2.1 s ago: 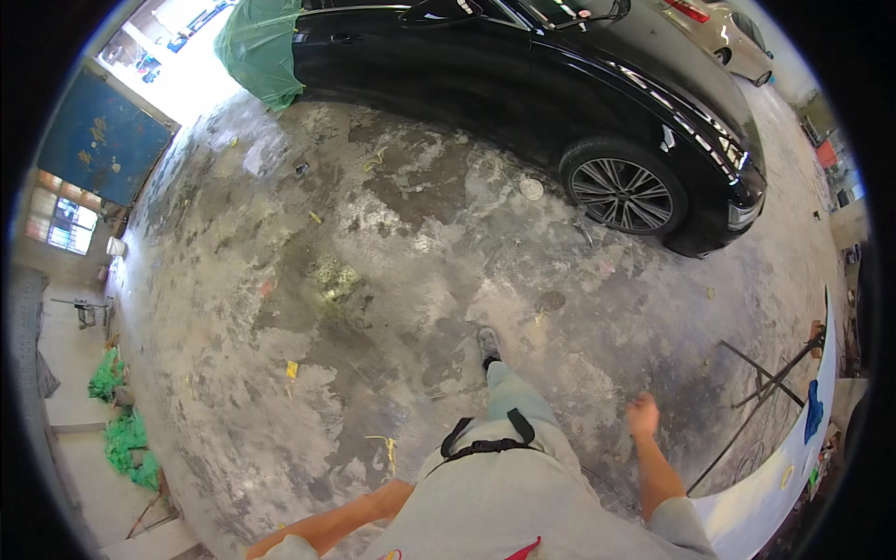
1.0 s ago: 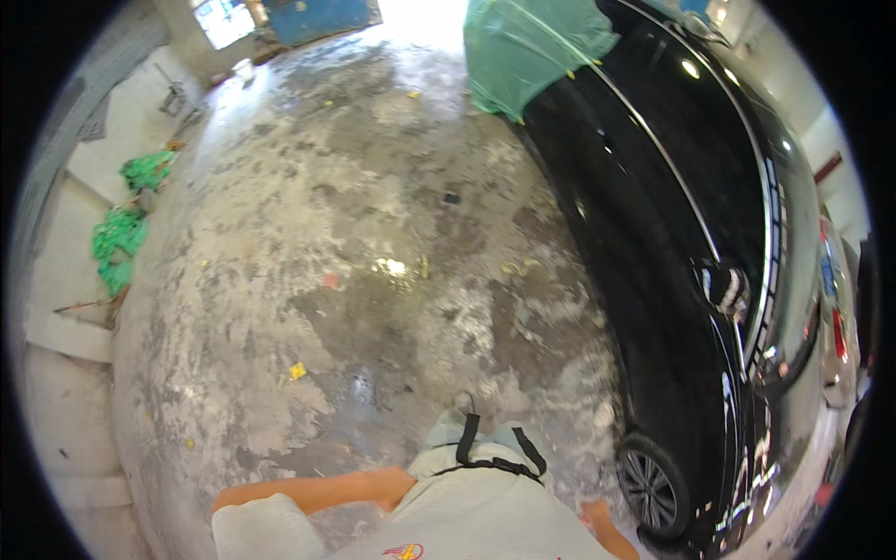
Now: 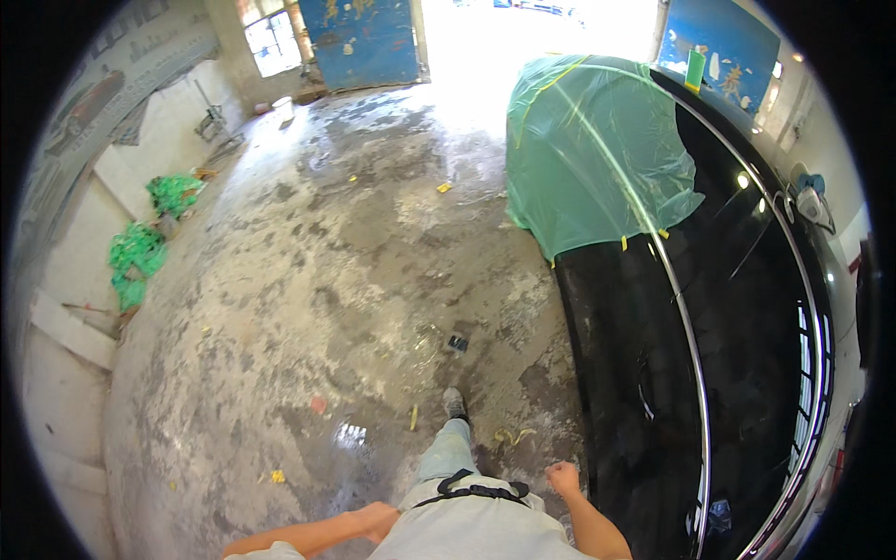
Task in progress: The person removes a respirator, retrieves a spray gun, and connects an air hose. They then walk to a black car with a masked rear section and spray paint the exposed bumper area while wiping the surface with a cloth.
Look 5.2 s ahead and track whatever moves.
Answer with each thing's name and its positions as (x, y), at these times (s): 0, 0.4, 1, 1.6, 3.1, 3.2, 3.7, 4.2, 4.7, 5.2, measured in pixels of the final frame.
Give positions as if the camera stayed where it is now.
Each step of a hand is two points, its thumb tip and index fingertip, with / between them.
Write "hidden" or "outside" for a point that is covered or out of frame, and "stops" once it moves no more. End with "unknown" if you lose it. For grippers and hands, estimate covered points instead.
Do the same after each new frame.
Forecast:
blue respirator mask: (811, 199) (811, 199) (811, 199) (811, 199) (814, 197) (817, 204) (835, 212) (747, 263) (656, 333) (657, 381)
left hand: (390, 537)/(390, 527) (365, 441)/(369, 431) (361, 283)/(361, 288) (316, 272)/(317, 277) (536, 242)/(535, 244) (564, 235)/(564, 238) (663, 195)/(668, 199) (716, 205)/(735, 247) (680, 267)/(683, 305) (695, 335)/(683, 360)
right hand: (548, 470)/(550, 471) (563, 395)/(563, 398) (451, 128)/(462, 113) (437, 225)/(455, 229) (803, 212)/(812, 243) (811, 212)/(825, 250) (834, 239)/(828, 255) (724, 312)/(728, 334) (633, 358)/(616, 372) (622, 381)/(600, 407)

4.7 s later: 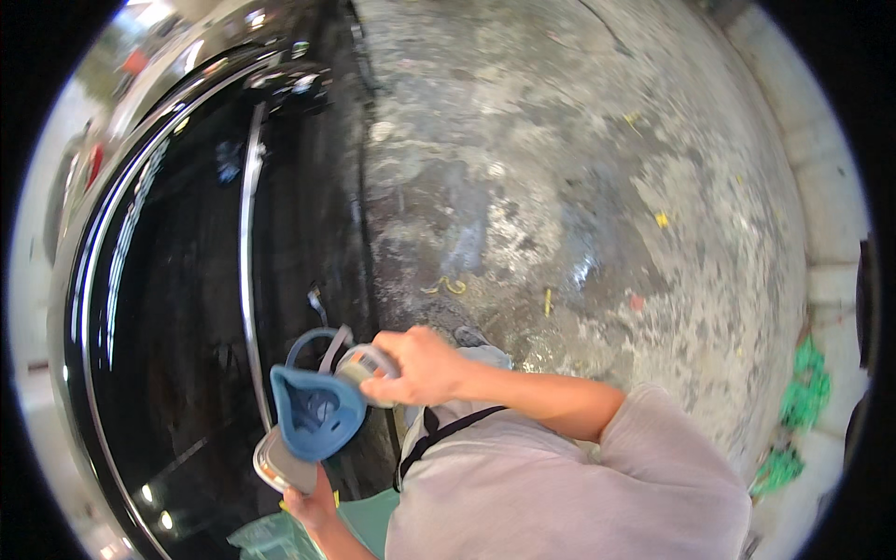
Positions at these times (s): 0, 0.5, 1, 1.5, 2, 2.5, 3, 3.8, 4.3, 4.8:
blue respirator mask: (318, 412) (362, 341) (321, 380) (342, 441) (341, 470) (336, 494) (336, 505) (349, 515) (342, 517) (341, 500)
left hand: (284, 495)/(271, 438) (263, 405)/(277, 369) (270, 436)/(291, 395) (329, 445)/(356, 426) (324, 513)/(325, 470) (310, 512)/(320, 492) (293, 534)/(318, 522) (314, 539)/(348, 525) (308, 533)/(339, 517) (300, 525)/(335, 519)
right hand: (369, 388)/(387, 369) (376, 355)/(392, 321) (404, 392)/(393, 350) (382, 432)/(376, 430) (402, 444)/(394, 448) (391, 444)/(349, 424) (374, 443)/(370, 426) (382, 474)/(363, 455) (380, 419)/(340, 402) (394, 421)/(382, 407)

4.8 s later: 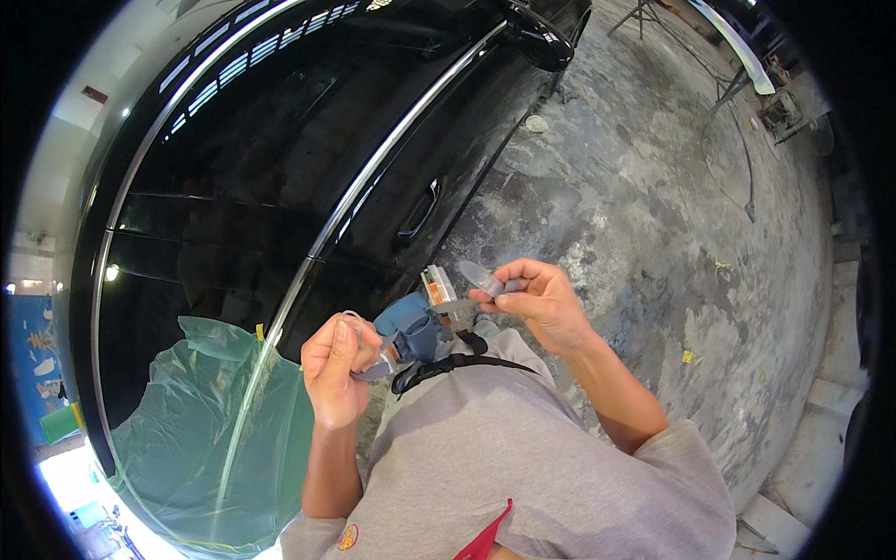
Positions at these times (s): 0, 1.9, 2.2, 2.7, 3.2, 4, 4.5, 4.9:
blue respirator mask: (412, 322) (546, 487) (525, 491) (517, 492) (521, 486) hidden (187, 145) hidden
left hand: (338, 321)/(375, 343) (439, 534)/(476, 497) (409, 547)/(447, 521) (467, 363)/(458, 312) (494, 377)/(483, 346) unknown

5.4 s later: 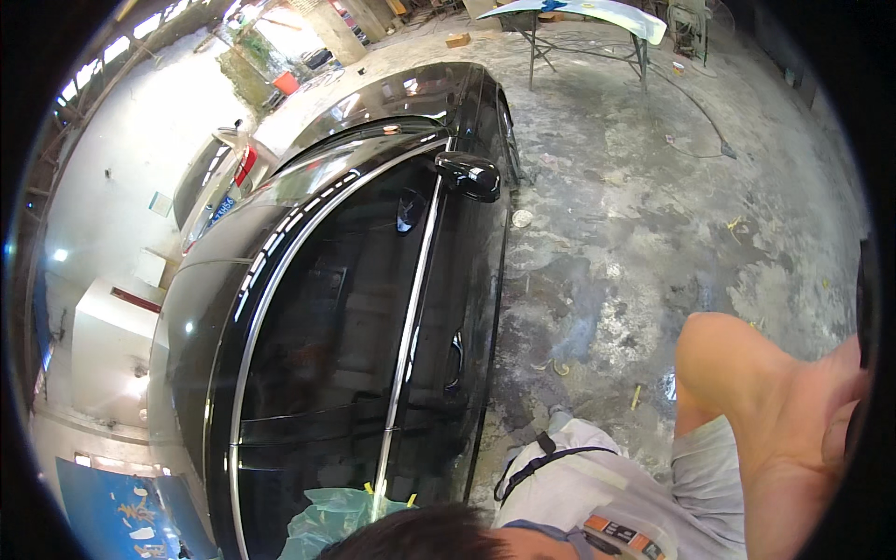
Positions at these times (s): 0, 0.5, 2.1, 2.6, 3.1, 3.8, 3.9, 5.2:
paint spray gun: hidden hidden hidden (531, 171) (531, 171) (530, 189) (534, 189) (630, 53)
left hand: outside/(312, 537) outside unknown

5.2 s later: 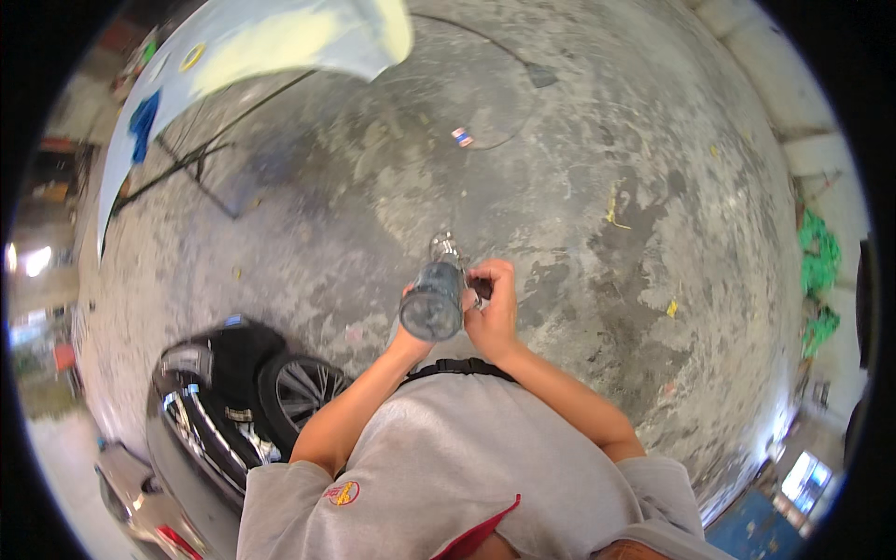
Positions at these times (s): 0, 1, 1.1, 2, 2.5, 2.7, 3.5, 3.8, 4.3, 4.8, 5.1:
paint spray gun: (438, 291) outside outside outside outside outside outside (182, 9) (144, 48) (140, 55) (138, 58)
left hand: (469, 293)/(462, 281) outside outside outside outside outside outside (189, 8)/(189, 11) (152, 45)/(152, 48) stops
right hand: (466, 295)/(476, 272) outside outside outside outside outside outside outside (171, 44)/(175, 42) (153, 81)/(156, 79) (150, 78)/(152, 78)

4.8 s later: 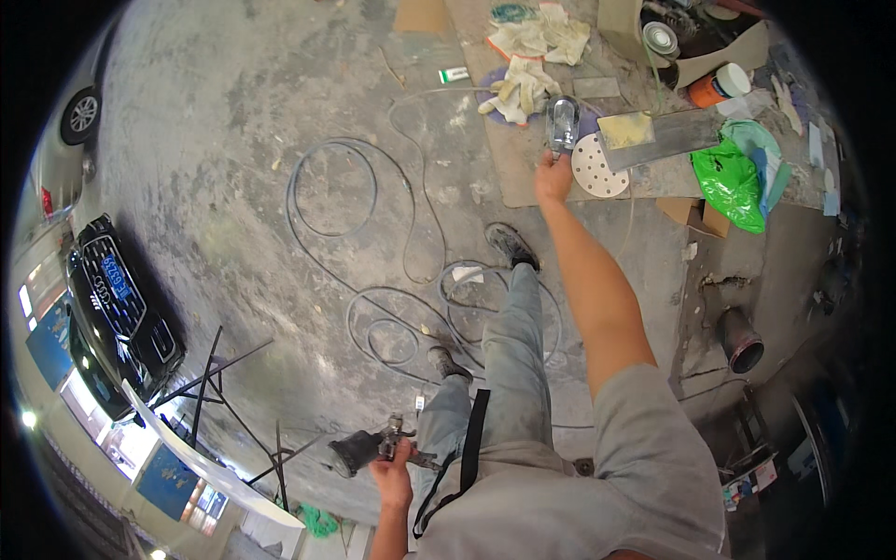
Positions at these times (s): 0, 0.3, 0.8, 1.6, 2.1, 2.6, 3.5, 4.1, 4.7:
paint spray gun: (375, 447) (398, 429) (405, 413) (400, 390) (464, 110) (518, 78) (502, 78) (505, 77) (477, 89)
air hose: (630, 224) (631, 219) (623, 214) (617, 235) (627, 229) (634, 235) (633, 229) (630, 237) (615, 284)
left hand: (405, 443)/(400, 442) (432, 423)/(428, 422) (443, 411)/(438, 412) (433, 395)/(429, 395) (502, 135)/(493, 130) (549, 102)/(523, 100) (538, 100)/(512, 104) (540, 95)/(520, 99) (513, 102)/(491, 118)
right hand: (544, 154)/(556, 157) (550, 159)/(555, 158) (546, 159)/(553, 157) (551, 146)/(554, 149) (560, 165)/(552, 172) (556, 160)/(548, 169) (554, 155)/(546, 171) (555, 153)/(544, 168) (535, 272)/(541, 286)

